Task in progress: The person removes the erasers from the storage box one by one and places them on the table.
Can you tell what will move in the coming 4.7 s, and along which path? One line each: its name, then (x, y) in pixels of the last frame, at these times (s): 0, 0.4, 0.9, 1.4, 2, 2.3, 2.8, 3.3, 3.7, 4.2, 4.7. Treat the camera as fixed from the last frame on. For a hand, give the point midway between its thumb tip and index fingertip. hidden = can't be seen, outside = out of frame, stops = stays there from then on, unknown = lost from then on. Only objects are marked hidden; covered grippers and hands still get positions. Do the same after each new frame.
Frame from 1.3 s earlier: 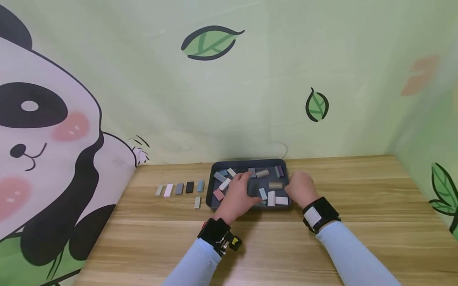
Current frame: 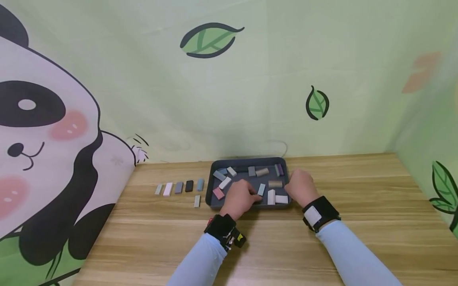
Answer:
blue-green eraser: hidden hidden (244, 193) (221, 180) (183, 182) (183, 191) (186, 196) (186, 197) stops
left hand: (254, 194) (246, 191) (241, 191) (224, 177) (187, 177) (186, 188) (189, 191) (188, 188) (207, 168) (248, 176) (259, 185)

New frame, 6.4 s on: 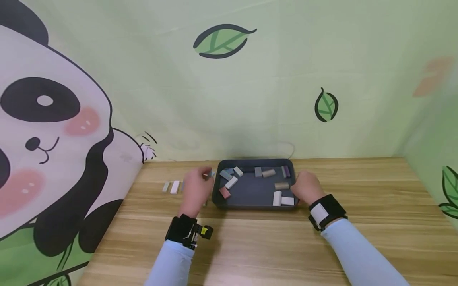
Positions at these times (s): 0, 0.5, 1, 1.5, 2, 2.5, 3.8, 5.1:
light blue eraser: (210, 175) (187, 183) (183, 194) (184, 196) stops
tan eraser: (282, 186) (282, 186) (282, 186) (282, 186) (282, 186) (282, 186) hidden (256, 169)
left hand: (212, 170) (189, 179) (185, 190) (186, 193) (188, 180) (231, 163) (279, 185) (254, 167)

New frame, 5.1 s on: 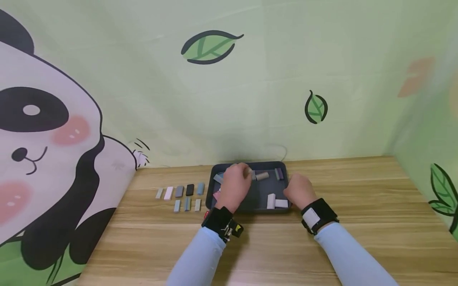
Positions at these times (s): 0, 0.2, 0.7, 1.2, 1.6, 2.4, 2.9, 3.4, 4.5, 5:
tan eraser: (248, 172) (230, 170) (188, 176) (162, 194) (162, 202) (167, 203) (168, 207) stops
left hand: (247, 170) (233, 167) (195, 171) (169, 189) (168, 196) (170, 197) (195, 176) (240, 174) (270, 198) (267, 196)

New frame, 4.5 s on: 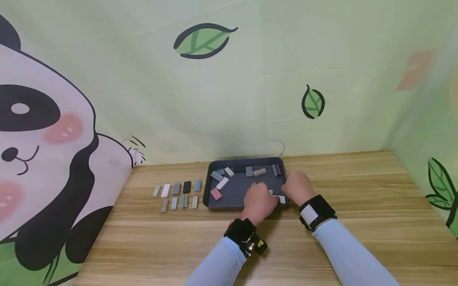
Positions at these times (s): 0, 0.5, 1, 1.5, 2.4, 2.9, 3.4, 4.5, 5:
white eraser: (270, 194) (271, 194) (265, 187) (224, 176) (156, 196) (151, 202) (153, 201) (151, 208) (151, 208)
left hand: (267, 194) (265, 192) (261, 183) (223, 173) (161, 191) (157, 197) (159, 198) (183, 177) (207, 175)

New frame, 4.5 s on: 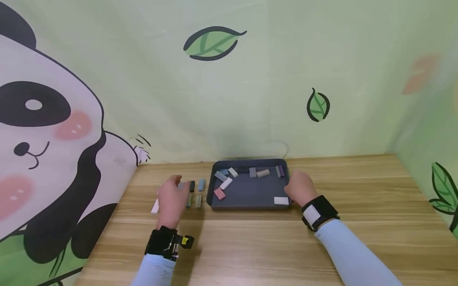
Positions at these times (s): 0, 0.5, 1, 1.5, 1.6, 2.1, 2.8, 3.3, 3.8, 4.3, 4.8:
white eraser: (281, 200) (281, 200) (281, 200) (281, 200) (281, 200) (281, 200) (276, 201) (274, 197) (284, 181) (308, 178) (308, 181)
left hand: (187, 176) (211, 175) (210, 179) stops
right hand: (282, 185) (282, 185) (282, 185) (282, 186) (282, 186) (271, 177) (267, 193) (267, 192) (274, 174) (298, 169) (300, 172)

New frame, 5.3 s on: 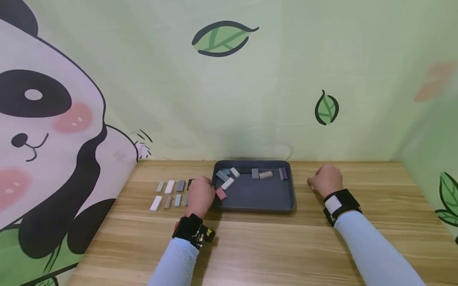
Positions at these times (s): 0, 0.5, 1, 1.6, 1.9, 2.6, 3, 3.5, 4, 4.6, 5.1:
pinkish beige eraser: (266, 174) (266, 174) (263, 175) (262, 181) (261, 184) (285, 170) (315, 166) (325, 181) (326, 183) (326, 184) hidden
right hand: (304, 176) (271, 162) (257, 171) (258, 179) (256, 182) (276, 169) (305, 165) (319, 176) (319, 179) (318, 178) (291, 163)

